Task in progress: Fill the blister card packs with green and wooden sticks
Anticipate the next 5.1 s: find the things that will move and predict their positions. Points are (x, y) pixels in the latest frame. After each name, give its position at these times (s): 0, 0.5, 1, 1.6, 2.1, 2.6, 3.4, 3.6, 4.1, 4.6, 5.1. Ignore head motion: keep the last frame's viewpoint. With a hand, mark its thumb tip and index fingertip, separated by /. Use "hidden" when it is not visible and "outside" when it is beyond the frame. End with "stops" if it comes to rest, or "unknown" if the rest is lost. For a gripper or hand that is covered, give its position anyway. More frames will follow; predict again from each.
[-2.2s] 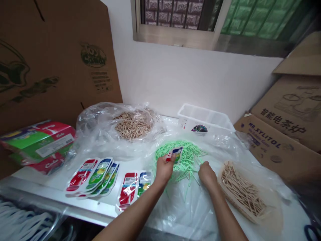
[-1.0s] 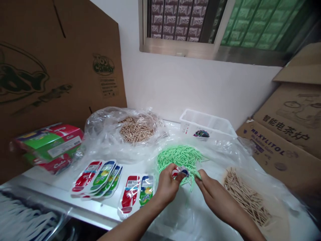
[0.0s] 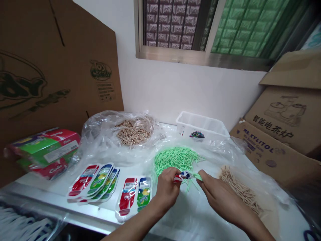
red and green bottle-shaped pack: (182, 177) (183, 180) (182, 178) (185, 187) (187, 189) (183, 200) (184, 202) (185, 202) (185, 204) stops
small bunch of green sticks: (196, 177) (194, 180) (193, 178) (195, 182) (194, 179) (186, 176) (187, 177) (188, 176) (188, 178) (189, 179) (190, 181)
left hand: (181, 176)/(182, 178) (178, 182)/(185, 178) (178, 182)/(184, 178) (179, 193)/(189, 185) (190, 192)/(191, 193) (192, 185)/(188, 191) (193, 187)/(189, 193) (193, 187)/(190, 194) (194, 189)/(189, 196) (194, 189)/(189, 197) (194, 192)/(187, 199)
right hand: (200, 183)/(200, 187) (198, 186)/(198, 189) (199, 185)/(199, 187) (201, 189)/(197, 186) (194, 182)/(184, 168) (190, 177)/(191, 183) (190, 178)/(190, 181) (192, 179)/(192, 180) (191, 178)/(191, 180) (193, 179)/(192, 177) (194, 180)/(193, 179)

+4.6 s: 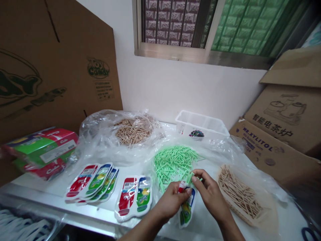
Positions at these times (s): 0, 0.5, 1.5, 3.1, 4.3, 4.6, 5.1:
red and green bottle-shaped pack: (186, 205) (185, 205) (184, 189) (230, 153) (231, 158) (231, 159) (219, 159)
small bunch of wooden sticks: hidden hidden (242, 195) (250, 184) (254, 175) (250, 173) (237, 173)
left hand: (195, 189)/(189, 197) (194, 192)/(187, 199) (188, 179)/(184, 187) (228, 157)/(236, 152) unknown
right hand: (194, 179)/(192, 177) (195, 180)/(193, 178) (246, 195)/(246, 198) (251, 184)/(245, 183) (252, 168)/(250, 166) (242, 167)/(240, 167) (239, 168)/(234, 169)

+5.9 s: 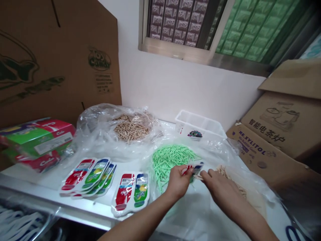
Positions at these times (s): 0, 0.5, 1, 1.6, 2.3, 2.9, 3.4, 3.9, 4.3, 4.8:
red and green bottle-shaped pack: (193, 170) (191, 186) (191, 183) (189, 184) (187, 181) (195, 194) (188, 212) stops
small bunch of wooden sticks: (199, 177) (200, 175) (196, 180) (196, 182) (193, 180) (189, 178) stops
left hand: (194, 168)/(195, 177) (193, 179)/(188, 189) (191, 184)/(191, 188) (194, 185)/(195, 184) (189, 183)/(189, 185) (193, 198)/(194, 192) (190, 184)/(190, 189) (190, 184)/(193, 187) (191, 185)/(194, 190) (191, 186)/(196, 188)
right hand: (209, 181)/(203, 181) (205, 181)/(205, 185) (207, 186)/(205, 190) (202, 188)/(205, 194) (199, 186)/(201, 192) (202, 188)/(191, 181) (190, 179)/(189, 185) (191, 178)/(189, 179) (193, 180)/(193, 183) (191, 178)/(190, 183)

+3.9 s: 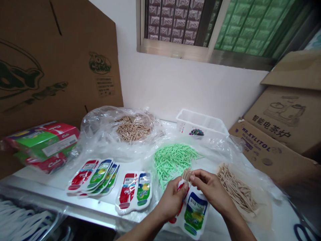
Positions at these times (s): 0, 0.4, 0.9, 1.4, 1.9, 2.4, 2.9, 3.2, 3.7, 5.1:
red and green bottle-shaped pack: (190, 210) (189, 210) (190, 212) (190, 214) (190, 215) (189, 214) (191, 195) (175, 188) (89, 179) (91, 174)
red and green bottle-shaped pack: (135, 189) (135, 189) (135, 189) (135, 189) (135, 189) (135, 189) (135, 189) (135, 189) (135, 189) (165, 179)
small bunch of wooden sticks: (187, 176) (186, 175) (186, 176) (187, 178) (190, 182) (191, 183) (195, 177) hidden hidden hidden
left hand: (191, 182)/(193, 185) (191, 183)/(194, 188) (191, 184)/(197, 186) (191, 186)/(195, 193) (192, 187)/(195, 194) (193, 189)/(193, 199) (191, 196)/(193, 189) (169, 177)/(174, 176) (97, 162)/(97, 151) (162, 170)/(162, 173)
right hand: (191, 176)/(189, 178) (193, 178)/(194, 181) (191, 176)/(190, 181) (191, 177)/(189, 180) (194, 175)/(192, 179) (194, 179)/(190, 180) (206, 169)/(201, 169) (215, 166)/(210, 165) unknown

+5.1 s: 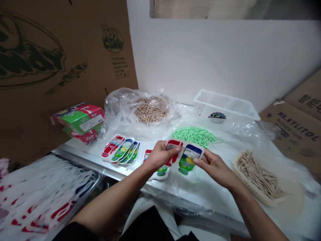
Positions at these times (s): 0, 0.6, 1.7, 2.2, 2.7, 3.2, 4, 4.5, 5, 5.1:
red and green bottle-shaped pack: (183, 156) (180, 160) (182, 153) (191, 142) (197, 133) (198, 128) (197, 133) (192, 138) (193, 144) (192, 144)
small bunch of green sticks: hidden hidden (208, 138) (202, 137) (204, 146) (203, 142) (212, 140) (211, 138) stops
left hand: (181, 148)/(180, 151) (181, 142)/(179, 144) (183, 137)/(184, 144) unknown
right hand: (195, 161)/(193, 161) (212, 149)/(210, 151) (208, 139)/(209, 137) (204, 145)/(202, 146) (201, 141)/(200, 147) (201, 144)/(199, 144) (208, 137)/(205, 136) (210, 137)/(206, 138) (210, 136)/(208, 139) (209, 138)/(207, 140)

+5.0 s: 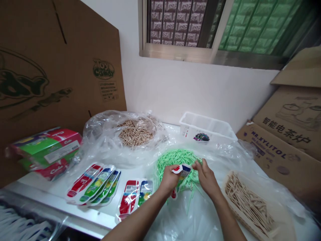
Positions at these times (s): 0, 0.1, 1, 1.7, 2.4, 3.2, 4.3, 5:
red and green bottle-shaped pack: (181, 173) (179, 173) (178, 178) (177, 181) (176, 180) (182, 186) (180, 207) (180, 210)
small bunch of green sticks: (198, 163) (196, 164) (190, 173) (189, 175) (188, 179) (189, 178) (186, 180) (190, 185)
left hand: (185, 168)/(184, 175) (185, 169)/(183, 175) (184, 178)/(184, 173) (184, 181)/(183, 175) (184, 182)/(182, 175) (186, 187)/(189, 186) (188, 186)/(184, 192) (187, 184)/(187, 194)
right hand: (197, 163)/(196, 165) (196, 165)/(194, 167) (193, 178)/(195, 182) (191, 182)/(195, 186) (191, 186)/(191, 188) (191, 185)/(180, 168) (189, 178)/(190, 182) (192, 180)/(192, 179)

